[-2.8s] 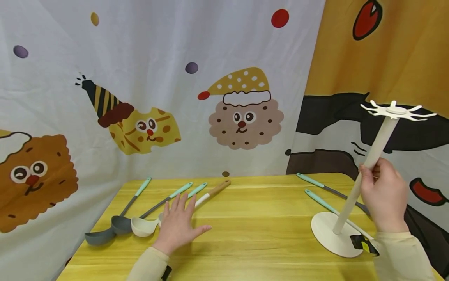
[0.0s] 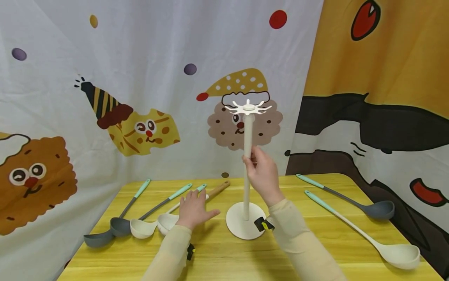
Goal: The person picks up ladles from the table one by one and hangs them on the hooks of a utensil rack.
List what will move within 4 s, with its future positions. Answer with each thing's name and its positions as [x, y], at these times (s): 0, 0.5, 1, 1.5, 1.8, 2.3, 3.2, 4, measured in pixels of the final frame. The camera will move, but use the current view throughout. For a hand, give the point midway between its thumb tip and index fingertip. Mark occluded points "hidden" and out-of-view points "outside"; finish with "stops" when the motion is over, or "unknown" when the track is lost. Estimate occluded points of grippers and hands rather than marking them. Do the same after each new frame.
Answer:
left hand: [213, 201] [213, 201] [210, 200] [208, 203] [206, 205] [204, 206] [200, 208] [204, 198]

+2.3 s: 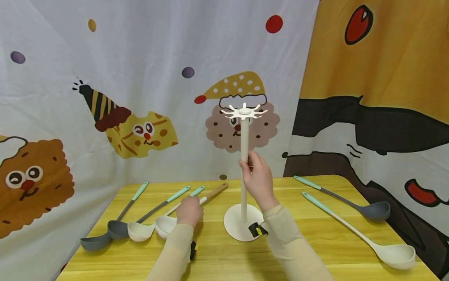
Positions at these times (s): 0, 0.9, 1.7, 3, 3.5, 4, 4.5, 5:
white ladle with wooden handle: [203, 201] [202, 202] [201, 194] [204, 174] [206, 166] [206, 162] [206, 159] [211, 158]
left hand: [202, 208] [198, 210] [202, 200] [207, 178] [210, 172] [211, 168] [211, 165] [215, 165]

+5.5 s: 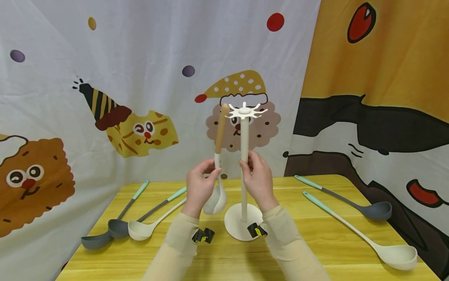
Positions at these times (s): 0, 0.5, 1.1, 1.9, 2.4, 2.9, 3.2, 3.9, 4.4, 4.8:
left hand: [222, 166] [225, 168] [227, 169] [220, 180] [210, 186] [204, 191] [201, 193] [194, 197] [191, 198] [189, 201]

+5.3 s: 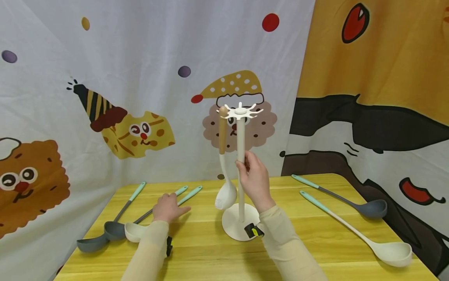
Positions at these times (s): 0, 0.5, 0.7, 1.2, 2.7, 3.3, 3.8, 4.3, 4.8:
white ladle with mint handle: [180, 203] [180, 203] [176, 205] [174, 206] [177, 204] [181, 199] [185, 194] [188, 190] [190, 186]
left hand: [183, 205] [178, 208] [176, 209] [173, 211] [179, 205] [185, 200] [188, 194] [191, 190] [192, 186]

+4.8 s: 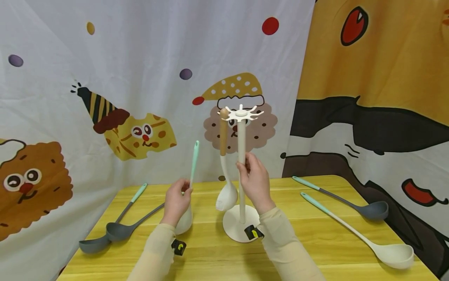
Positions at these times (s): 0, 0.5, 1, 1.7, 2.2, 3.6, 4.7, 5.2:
white ladle with mint handle: [191, 187] [194, 182] [196, 178] [200, 174] [205, 171] [219, 170] [224, 172] [224, 172]
left hand: [193, 187] [197, 183] [199, 180] [203, 177] [209, 176] [223, 175] [227, 176] [228, 176]

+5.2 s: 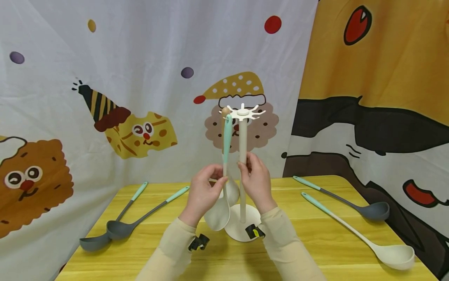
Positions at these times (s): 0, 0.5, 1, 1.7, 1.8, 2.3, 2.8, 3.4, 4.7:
left hand: [229, 176] [230, 176] [228, 177] [220, 180] [219, 181] [211, 185] [202, 189] [187, 193] [173, 198]

